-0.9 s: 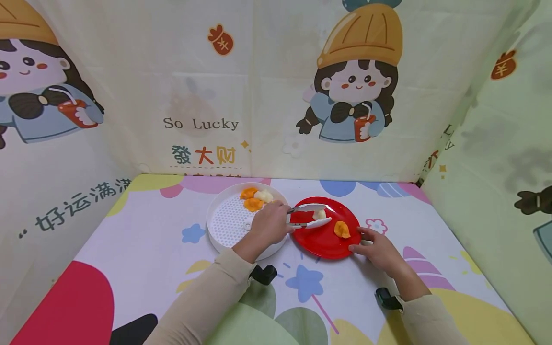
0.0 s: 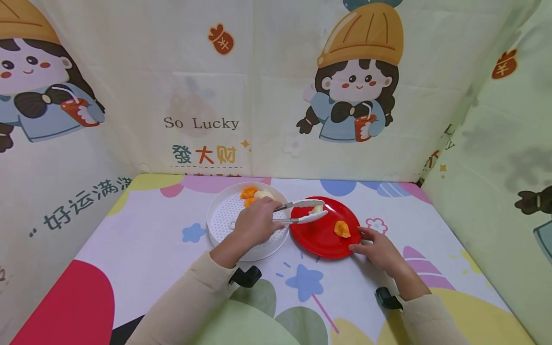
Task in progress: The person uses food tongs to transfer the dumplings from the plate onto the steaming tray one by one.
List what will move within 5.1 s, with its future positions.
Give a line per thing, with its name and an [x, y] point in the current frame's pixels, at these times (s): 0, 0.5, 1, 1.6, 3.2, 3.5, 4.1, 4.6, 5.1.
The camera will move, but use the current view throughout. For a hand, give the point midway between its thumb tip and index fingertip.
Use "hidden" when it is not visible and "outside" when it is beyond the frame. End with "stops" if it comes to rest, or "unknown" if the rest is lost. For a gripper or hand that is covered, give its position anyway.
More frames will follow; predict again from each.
white and metal food tongs: [293, 213] [274, 211] [254, 213] [239, 215] [239, 216] [239, 216] [242, 213] [251, 213] [274, 216]
white dumpling: [317, 209] [300, 207] [281, 206] [263, 210] [261, 209] [261, 210] [261, 214] stops
left hand: [282, 219] [261, 219] [238, 221] [221, 221] [223, 222] [222, 222] [224, 220] [237, 220] [260, 223]

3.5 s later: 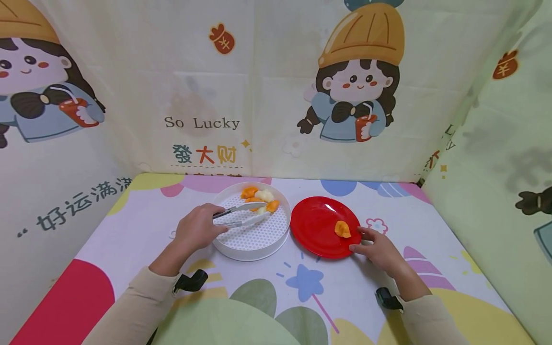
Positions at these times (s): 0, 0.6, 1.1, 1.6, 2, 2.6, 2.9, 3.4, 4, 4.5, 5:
white and metal food tongs: [240, 216] [242, 213] [252, 213] [275, 216] [295, 223] [311, 225] [314, 226] [319, 229] [308, 223] [280, 212] [247, 210]
orange dumpling: [342, 229] [342, 229] [342, 229] [342, 229] [342, 229] [342, 229] [342, 229] [341, 228] [332, 222] [307, 205] [270, 202]
left hand: [223, 221] [224, 219] [237, 220] [260, 223] [282, 228] [300, 229] [304, 230] [307, 231] [295, 228] [265, 218] [229, 216]

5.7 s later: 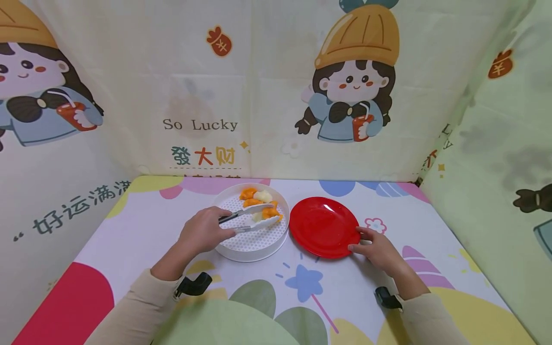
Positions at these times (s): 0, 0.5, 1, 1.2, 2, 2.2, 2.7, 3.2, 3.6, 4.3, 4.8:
white and metal food tongs: [248, 219] [248, 221] [246, 218] [246, 215] [246, 213] [251, 216] [268, 219] [278, 227] [286, 233] [296, 248] [295, 253]
left hand: [231, 226] [234, 227] [232, 224] [230, 222] [228, 220] [235, 223] [254, 229] [267, 237] [276, 242] [289, 261] [289, 268]

